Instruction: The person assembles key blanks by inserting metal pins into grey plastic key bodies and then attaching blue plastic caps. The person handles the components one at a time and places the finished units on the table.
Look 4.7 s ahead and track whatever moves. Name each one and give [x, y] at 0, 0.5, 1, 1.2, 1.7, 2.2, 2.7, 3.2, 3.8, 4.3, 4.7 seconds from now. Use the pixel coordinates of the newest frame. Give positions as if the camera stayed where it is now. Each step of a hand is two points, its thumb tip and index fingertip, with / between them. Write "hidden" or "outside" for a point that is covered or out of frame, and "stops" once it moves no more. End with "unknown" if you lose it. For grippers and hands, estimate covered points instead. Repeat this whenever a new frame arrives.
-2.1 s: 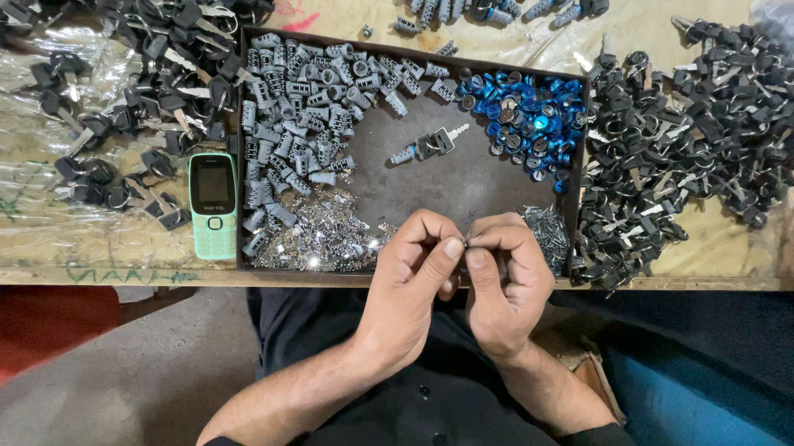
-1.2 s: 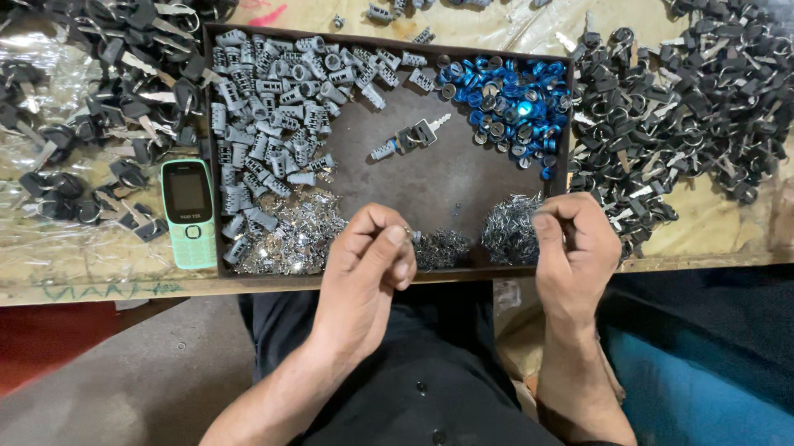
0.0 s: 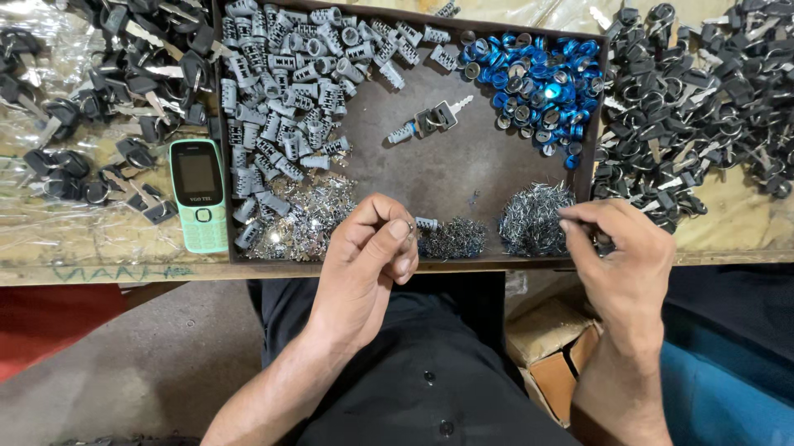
grey slotted lock cylinder: hidden hidden hidden hidden hidden hidden hidden [371, 217] [395, 242] [401, 253] [414, 242]
small metal pin: [564, 219] [578, 213] [429, 247] [431, 246] [428, 249] hidden hidden hidden hidden hidden hidden
left hand: [400, 223]/[400, 234] [403, 229]/[402, 239] [412, 243]/[416, 252] [417, 242]/[418, 254] [417, 243]/[415, 250] [419, 247]/[412, 254] [346, 239]/[342, 247] [345, 225]/[347, 235] [381, 243]/[369, 247] [397, 254]/[377, 256] [406, 256]/[406, 239]
right hand: [568, 222]/[570, 207] [594, 199]/[584, 210] [428, 248]/[443, 242] [434, 250]/[448, 246] [430, 250]/[443, 245] [427, 254]/[440, 241] [329, 159]/[322, 134] [374, 226]/[377, 200] [397, 244]/[393, 223] [406, 250]/[412, 234] [405, 256]/[420, 231]

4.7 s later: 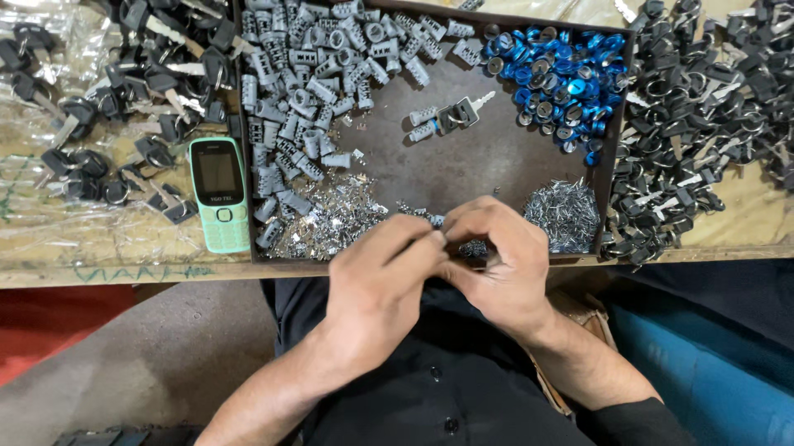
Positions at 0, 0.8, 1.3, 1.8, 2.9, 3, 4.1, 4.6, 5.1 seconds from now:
black key pair on a ring with a lock cylinder: [454, 116] [454, 116] [454, 116] [454, 116] [457, 235] [445, 232] [469, 236] [471, 237] [477, 238]
grey slotted lock cylinder: [444, 244] [441, 238] [417, 243] [382, 230] [419, 253] [403, 244] [411, 259] [415, 267] [419, 270]
blue cap: hidden [454, 235] [422, 240] [391, 227] [431, 253] [419, 240] [418, 262] [424, 270] [428, 273]
left hand: [436, 259]/[438, 242] [445, 258]/[436, 249] [423, 260]/[400, 207] [387, 233]/[391, 221] [428, 263]/[432, 237] [419, 251]/[417, 223] [398, 253]/[424, 250] [408, 258]/[426, 255] [410, 268]/[432, 261]
right hand: [432, 257]/[450, 233] [468, 243]/[452, 223] [439, 303]/[433, 248] [461, 144]/[464, 92] [450, 244]/[445, 182] [447, 240]/[433, 186] [410, 272]/[421, 241] [404, 281]/[425, 247] [406, 299]/[438, 250]

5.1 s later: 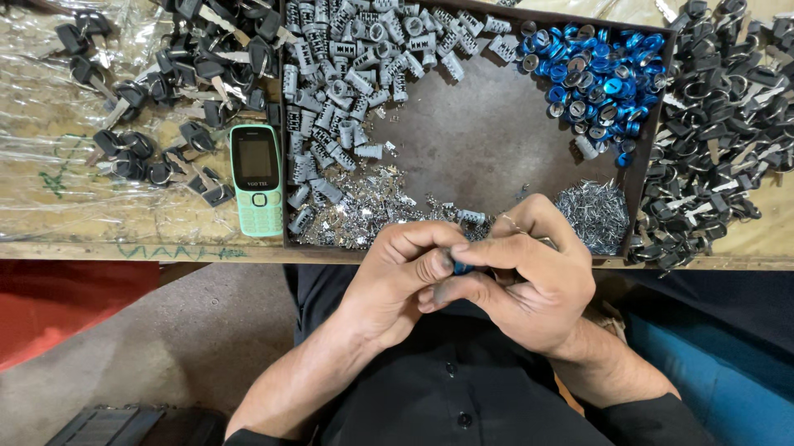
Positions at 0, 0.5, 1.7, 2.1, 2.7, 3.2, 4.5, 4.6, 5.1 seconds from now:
black key pair on a ring with a lock cylinder: [511, 230] [501, 245] hidden hidden hidden hidden hidden hidden hidden
grey slotted lock cylinder: [450, 260] [431, 240] hidden hidden hidden hidden hidden hidden hidden
blue cap: [459, 264] [443, 246] hidden hidden hidden hidden hidden hidden hidden
small metal shutter piece: hidden hidden hidden hidden [451, 247] [456, 250] [418, 228] [431, 232] [471, 241]
left hand: [442, 257]/[463, 252] [429, 248]/[442, 234] [372, 218]/[371, 212] [368, 219]/[368, 215] [444, 257]/[441, 251] [449, 255]/[448, 247] [411, 236]/[407, 239] [427, 237]/[422, 239] [462, 244]/[456, 244]
right hand: [437, 288]/[472, 241] [475, 266]/[472, 216] [428, 148]/[399, 128] [421, 135]/[416, 123] [460, 242]/[471, 234] [462, 247]/[465, 237] [438, 222]/[434, 224] [451, 231]/[446, 230] [486, 243]/[480, 236]

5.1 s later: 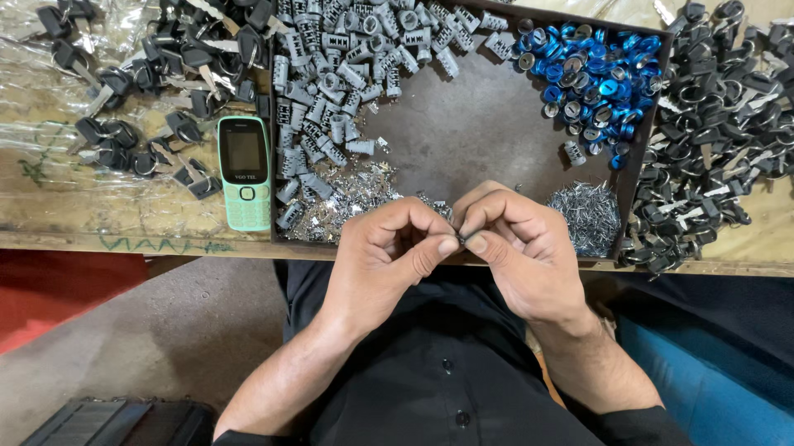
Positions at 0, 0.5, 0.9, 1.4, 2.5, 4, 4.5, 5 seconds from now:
grey slotted lock cylinder: [574, 152] [574, 152] [574, 152] [574, 152] [574, 152] [495, 225] [480, 237] [470, 250]
small metal shutter piece: [460, 240] [454, 228] [458, 228] [473, 237] [489, 246] hidden hidden hidden
left hand: [451, 243]/[446, 243] [450, 230]/[447, 233] [456, 225]/[449, 230] [471, 240]/[462, 243] [477, 242]/[479, 248] [458, 230]/[454, 238] [462, 235]/[458, 241] [467, 255]/[441, 252]
right hand: [475, 243]/[469, 236] [562, 213]/[570, 184] [614, 219]/[623, 211] [609, 229]/[604, 228] [492, 243]/[510, 244] [498, 231]/[508, 209] [486, 237]/[483, 217] [475, 248]/[478, 229]

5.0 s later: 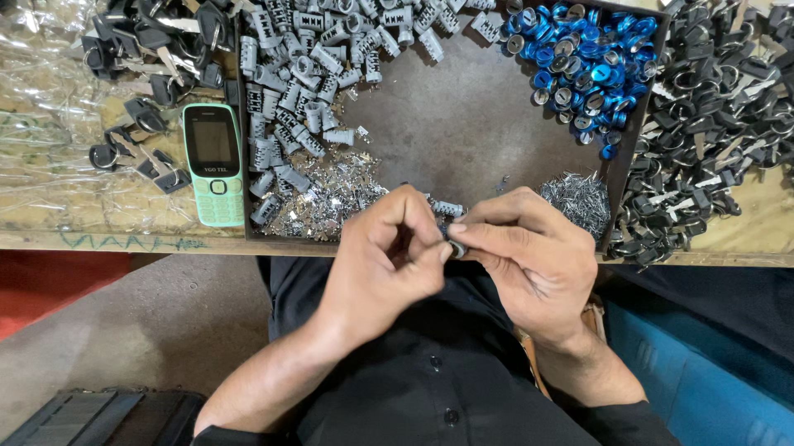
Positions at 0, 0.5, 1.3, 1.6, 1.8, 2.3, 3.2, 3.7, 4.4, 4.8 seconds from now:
grey slotted lock cylinder: [454, 245] [452, 249] [449, 234] [386, 221] [390, 224] [401, 232] [442, 230] [432, 222] [420, 212] [422, 209]
blue cap: hidden hidden hidden hidden hidden [517, 55] [451, 230] [441, 222] [430, 212] [433, 211]
black key pair on a ring: hidden hidden hidden hidden hidden hidden hidden hidden [680, 142] [603, 177]
left hand: [449, 253]/[422, 250] [444, 256]/[421, 250] [443, 247]/[445, 238] [400, 218]/[396, 218] [400, 224]/[399, 221] [411, 234]/[414, 223] [446, 236]/[438, 231] [450, 238]/[456, 225] [430, 220]/[432, 202] [429, 218]/[437, 205]
right hand: [457, 246]/[460, 227] [453, 247]/[456, 227] [435, 260]/[457, 222] [544, 99]/[552, 73] [519, 63]/[521, 44] [527, 72]/[526, 54] [457, 244]/[451, 218] [456, 262]/[475, 214] [672, 147]/[679, 129] [758, 160]/[789, 138]

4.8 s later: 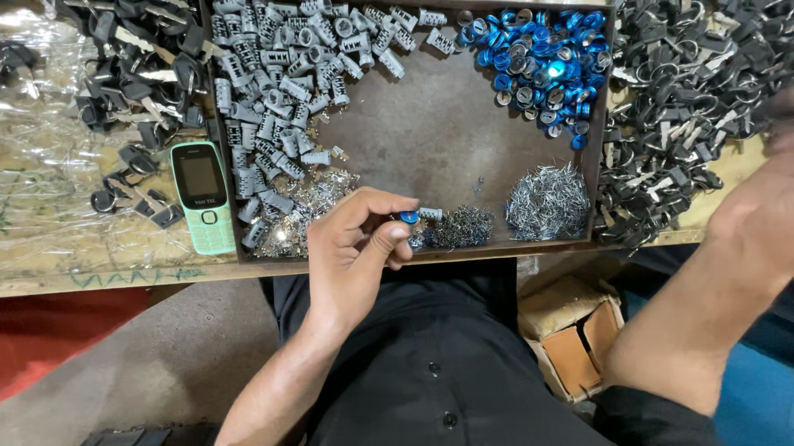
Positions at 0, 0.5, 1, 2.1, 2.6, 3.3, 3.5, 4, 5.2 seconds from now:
grey slotted lock cylinder: [398, 217] [398, 231] [409, 238] [431, 149] stops
blue cap: [408, 217] [410, 233] [421, 235] [446, 141] stops
black key pair on a ring: [561, 170] [438, 239] [441, 234] [483, 136] stops
left hand: [404, 224]/[410, 211] [416, 238]/[409, 218] [411, 244]/[412, 219] [223, 250]/[205, 228] [222, 246]/[196, 216] [184, 228]/[166, 213] [132, 214]/[98, 193] [135, 206]/[95, 186] [358, 263]/[360, 257]
right hand: [710, 133]/[736, 109] [449, 242]/[440, 225] [441, 251]/[433, 211] [404, 197]/[404, 184] [405, 182]/[407, 170] [416, 150]/[420, 138] [416, 149]/[420, 136] [408, 145]/[408, 130] [378, 262]/[374, 256]

